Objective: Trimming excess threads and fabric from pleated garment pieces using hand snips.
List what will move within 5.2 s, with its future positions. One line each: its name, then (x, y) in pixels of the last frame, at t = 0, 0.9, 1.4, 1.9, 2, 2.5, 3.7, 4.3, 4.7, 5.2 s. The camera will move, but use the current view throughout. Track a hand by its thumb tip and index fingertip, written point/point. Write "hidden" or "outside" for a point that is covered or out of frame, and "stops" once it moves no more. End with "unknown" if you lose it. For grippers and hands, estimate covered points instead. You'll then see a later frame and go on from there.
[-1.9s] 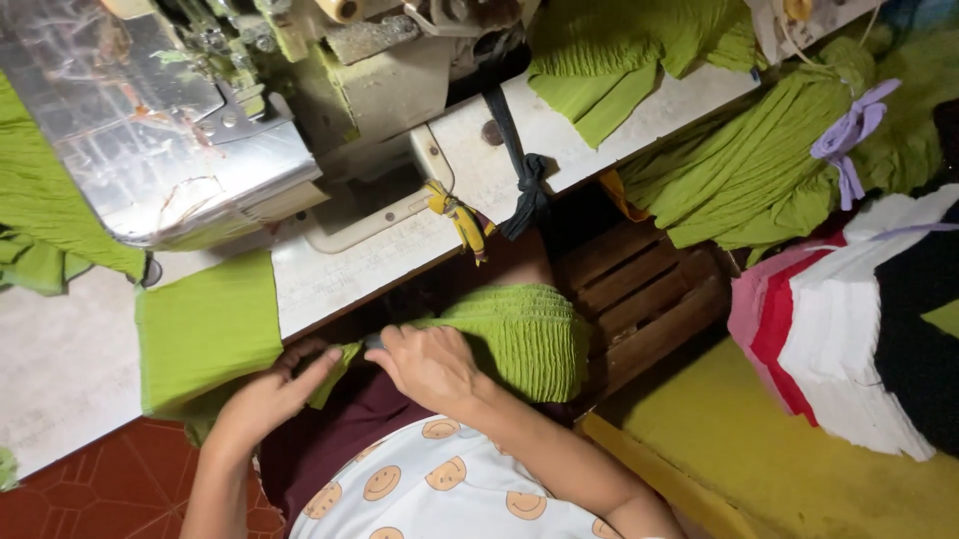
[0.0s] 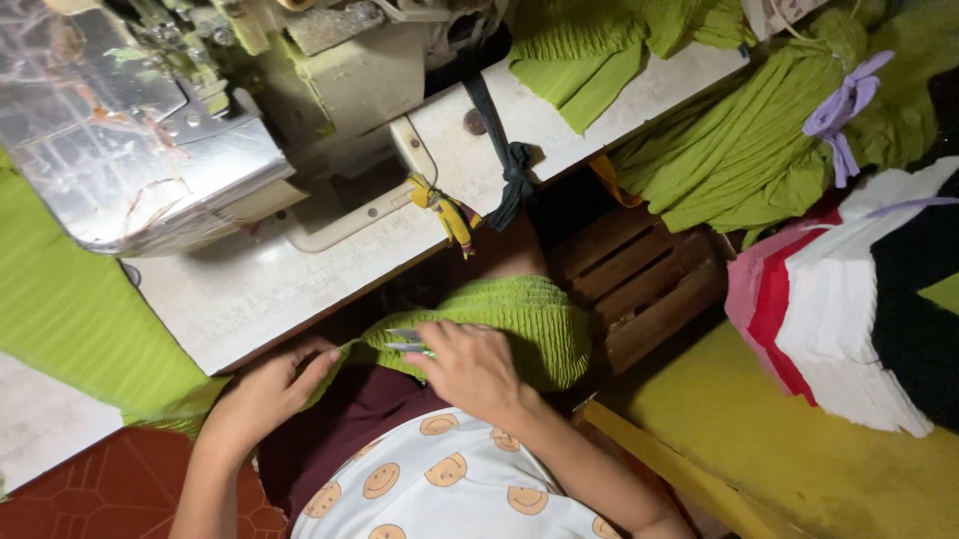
green-handled thread snips: (408, 343) (734, 440) (641, 340) (410, 349) (387, 340) (449, 390) (425, 346) (603, 365) (396, 354) (461, 385)
green pleated fabric piece: (509, 322) (487, 344) hidden hidden hidden hidden hidden hidden hidden hidden
green pleated fabric piece: (97, 337) (511, 450) (491, 346) (500, 323) (503, 327) (500, 338) hidden hidden hidden hidden
green pleated fabric piece: hidden (113, 415) (113, 415) (92, 416) (80, 420) (193, 410) (499, 326) (474, 343) (492, 329) (490, 337)
green pleated fabric piece: hidden hidden hidden hidden hidden hidden (132, 399) (131, 409) (129, 412) (203, 419)
left hand: (336, 354)/(342, 364) (356, 448)/(346, 444) (373, 336)/(359, 321) (347, 357)/(340, 364) (348, 362)/(334, 388) (420, 414)/(427, 404) (341, 362)/(336, 354) (330, 365)/(318, 372) (336, 367)/(323, 385) (417, 421)/(398, 429)
right hand: (405, 353)/(422, 334) (700, 457)/(699, 445) (620, 332)/(627, 333) (404, 358)/(422, 343) (385, 355)/(411, 345) (426, 431)/(411, 386) (426, 358)/(445, 330) (577, 355)/(602, 329) (401, 366)/(408, 337) (429, 425)/(418, 353)

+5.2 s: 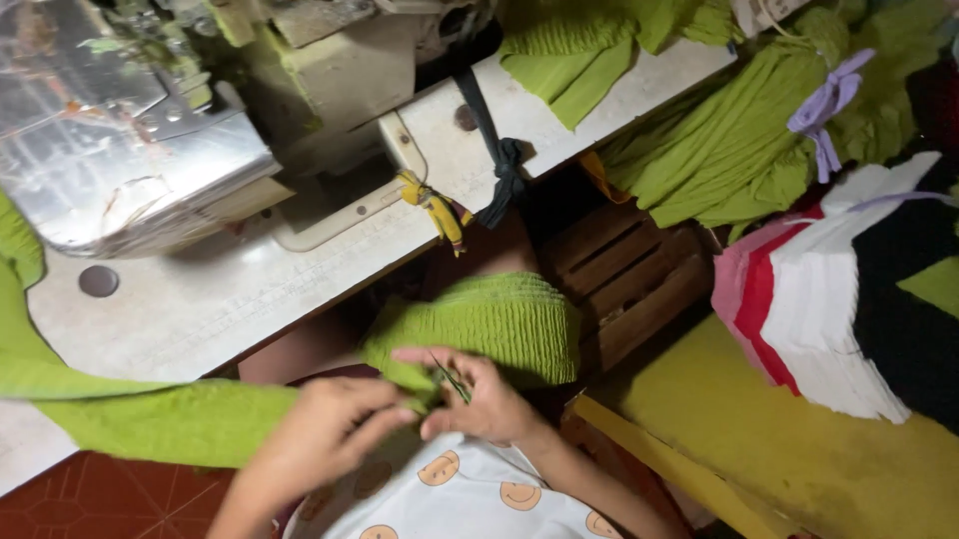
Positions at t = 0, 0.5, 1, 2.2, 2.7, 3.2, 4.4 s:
green-handled thread snips: (453, 380) (730, 363) hidden (734, 355) (632, 326) (411, 340) (710, 337)
green pleated fabric piece: (187, 419) (517, 409) (468, 341) (465, 335) hidden hidden hidden
green pleated fabric piece: hidden (124, 369) (96, 369) (523, 393) (474, 342) (496, 321) hidden
green pleated fabric piece: hidden hidden hidden (142, 329) (142, 329) (171, 330) (506, 351)
left hand: (409, 417)/(390, 426) (358, 407)/(342, 421) (332, 370)/(324, 349) (324, 451)/(317, 444) (363, 345)/(352, 328) (331, 362)/(330, 362) (290, 333)/(319, 364)
right hand: (421, 421)/(409, 349) (702, 362)/(700, 355) (556, 311)/(582, 296) (693, 342)/(694, 349) (610, 320)/(623, 323) (405, 352)/(420, 333) (681, 326)/(682, 334)

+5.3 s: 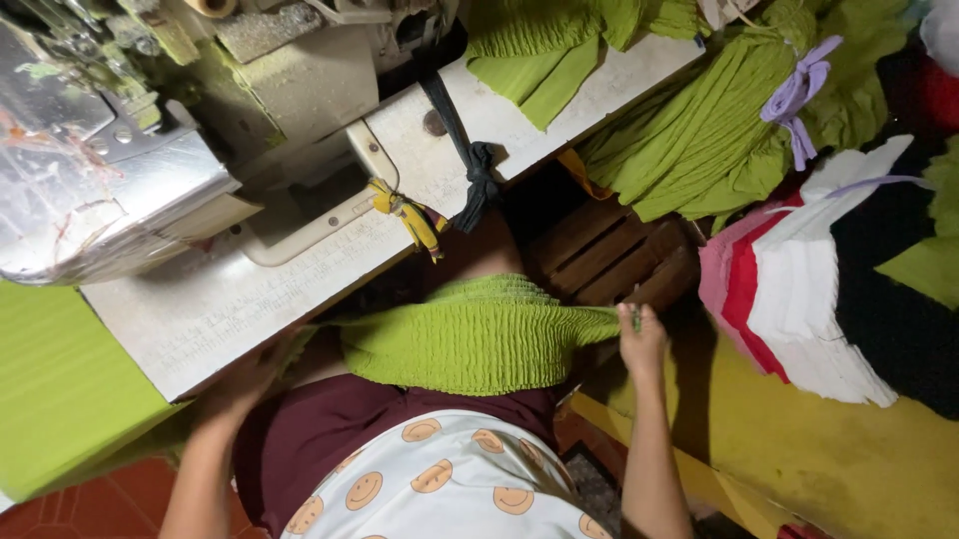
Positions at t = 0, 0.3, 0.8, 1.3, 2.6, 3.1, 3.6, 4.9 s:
green-handled thread snips: (635, 314) (606, 306) (592, 337) (574, 376) (585, 317) (364, 358) (409, 387) (393, 354)
green pleated fabric piece: (472, 344) (452, 340) (448, 341) (459, 333) (453, 343) (478, 333) (471, 338) hidden
green pleated fabric piece: (67, 389) (65, 384) (70, 383) (80, 379) (85, 380) (66, 383) (107, 435) (478, 327)
left hand: (298, 342)/(291, 341) (285, 365)/(291, 367) (296, 342)/(280, 339) (296, 349)/(276, 344) (299, 356)/(260, 357) (299, 355)/(283, 392) (367, 390)/(374, 383) (324, 364)/(315, 376)
right hand: (620, 306)/(626, 321) (597, 305)/(598, 313) (519, 365)/(531, 349) (563, 362)/(556, 359) (571, 309)/(574, 303) (360, 377)/(380, 349) (383, 417)/(376, 366) (386, 366)/(403, 345)

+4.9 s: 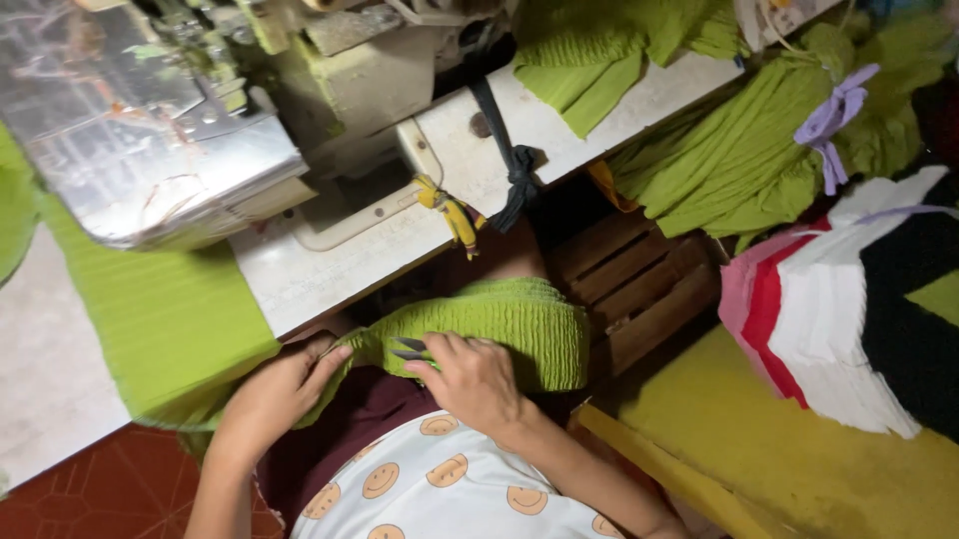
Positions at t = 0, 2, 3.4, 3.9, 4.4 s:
green-handled thread snips: (415, 350) (424, 362) (659, 351) (678, 348) (544, 337)
green pleated fabric piece: (172, 329) (502, 328) hidden hidden hidden
green pleated fabric piece: hidden (144, 363) (495, 357) (500, 352) (456, 343)
left hand: (347, 355)/(336, 367) (345, 361)/(345, 378) (296, 350)/(340, 320) (234, 365)/(309, 343) (352, 348)/(331, 387)
right hand: (408, 361)/(425, 342) (408, 376)/(431, 346) (642, 334)/(641, 346) (646, 340)/(650, 341) (528, 333)/(538, 313)

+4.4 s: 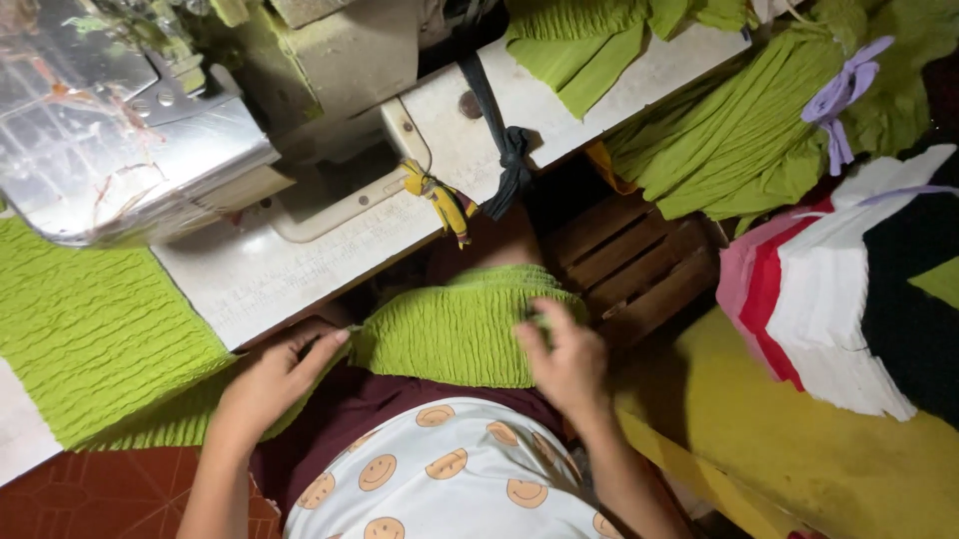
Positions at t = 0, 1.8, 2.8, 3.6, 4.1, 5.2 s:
green-handled thread snips: (539, 325) (603, 316) (590, 387) (622, 325) (365, 335) (722, 362)
green pleated fabric piece: (105, 344) (464, 336) (479, 328) hidden hidden hidden
green pleated fabric piece: hidden (118, 331) (431, 415) (466, 341) (501, 326) (488, 311)
green pleated fabric piece: hidden hidden (135, 382) (86, 370) (61, 359) (509, 361)
left hand: (342, 340)/(322, 379) (241, 351)/(275, 321) (383, 387)/(382, 372) (309, 391)/(320, 342) (340, 359)/(313, 383) (330, 352)/(319, 375)
right hand: (523, 321)/(534, 300) (580, 304)/(594, 293) (560, 402)/(573, 392) (593, 316)/(622, 309) (364, 350)/(387, 339) (697, 341)/(696, 348)

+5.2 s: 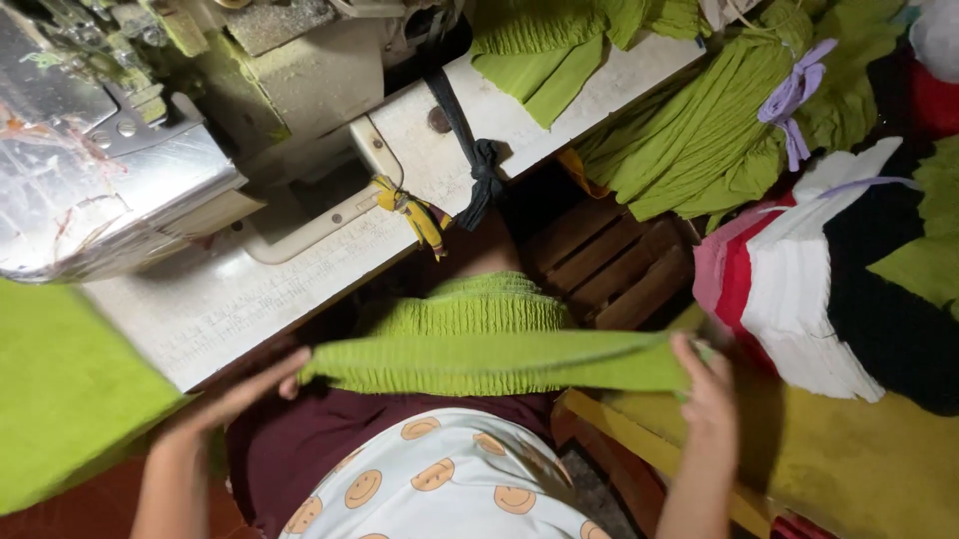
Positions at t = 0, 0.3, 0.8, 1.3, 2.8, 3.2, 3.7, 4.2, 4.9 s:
green-handled thread snips: (703, 353) (619, 328) (613, 330) (377, 343) (704, 359) (626, 330) (511, 310) (461, 330) (401, 374)
green pleated fabric piece: (494, 362) (462, 337) (454, 344) (484, 331) (460, 321) hidden hidden hidden hidden
green pleated fabric piece: (67, 389) (67, 389) (67, 389) (55, 390) (507, 388) (463, 344) (438, 342) (422, 342) (469, 331)
green pleated fabric piece: hidden hidden hidden hidden (85, 394) (85, 394) (83, 408) (31, 441) (86, 457)
left hand: (314, 363)/(303, 387) (336, 332)/(328, 346) (333, 335)/(317, 330) (316, 361)/(319, 356) (338, 403)/(316, 414) (347, 314)/(344, 325) (277, 386)/(280, 371) (305, 369)/(293, 364) (348, 408)/(319, 436)
right hand: (677, 335)/(677, 342) (602, 318)/(606, 338) (589, 328)/(606, 334) (378, 353)/(390, 331) (672, 359)/(673, 365) (607, 317)/(609, 334) (504, 314)/(510, 288) (435, 347)/(452, 309) (380, 398)/(367, 354)

